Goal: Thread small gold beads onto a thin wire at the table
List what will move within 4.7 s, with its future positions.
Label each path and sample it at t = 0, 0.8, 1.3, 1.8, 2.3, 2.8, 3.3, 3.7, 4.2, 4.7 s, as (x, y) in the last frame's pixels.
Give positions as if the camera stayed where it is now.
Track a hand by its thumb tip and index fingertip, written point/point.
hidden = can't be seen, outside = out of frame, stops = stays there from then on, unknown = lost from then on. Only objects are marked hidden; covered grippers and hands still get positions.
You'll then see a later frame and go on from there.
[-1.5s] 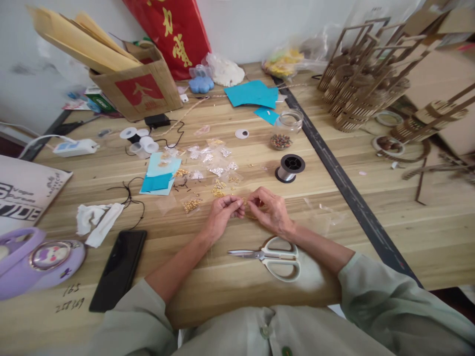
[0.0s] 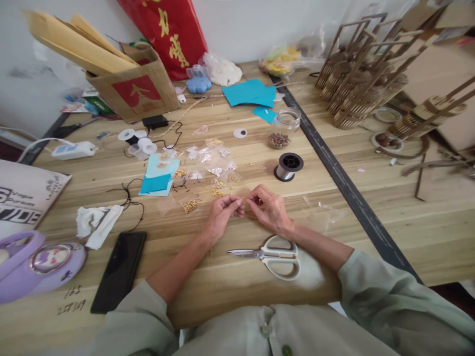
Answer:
left hand: (244, 202)/(243, 205) (245, 203)/(244, 205) (245, 203)/(244, 205) (245, 204)/(244, 205) (246, 205)/(245, 206) (243, 202)/(243, 205) (241, 205)/(240, 208) (246, 210)/(246, 212) (246, 212)/(243, 214) (244, 208)/(242, 208)
right hand: (249, 201)/(250, 204) (246, 201)/(248, 203) (245, 202)/(249, 202) (244, 205)/(251, 202) (246, 208)/(252, 205) (248, 207)/(251, 205) (252, 200)/(256, 198) (247, 211)/(251, 208) (247, 214)/(248, 211) (248, 209)/(248, 209)

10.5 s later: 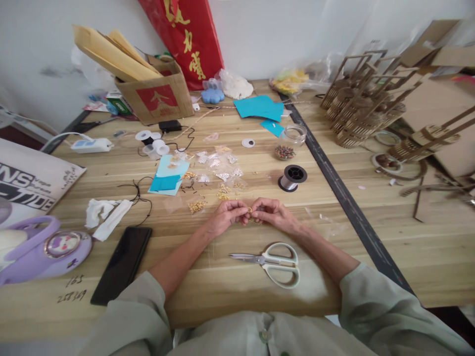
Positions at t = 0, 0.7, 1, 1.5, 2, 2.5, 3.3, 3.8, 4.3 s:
right hand: (253, 215)/(252, 215) (253, 215)/(253, 215) (253, 215)/(253, 215) (254, 216)/(253, 213) (252, 214)/(251, 214) (253, 211)/(249, 206) (257, 209)/(256, 210) (255, 210)/(254, 212) (257, 207)/(256, 209)

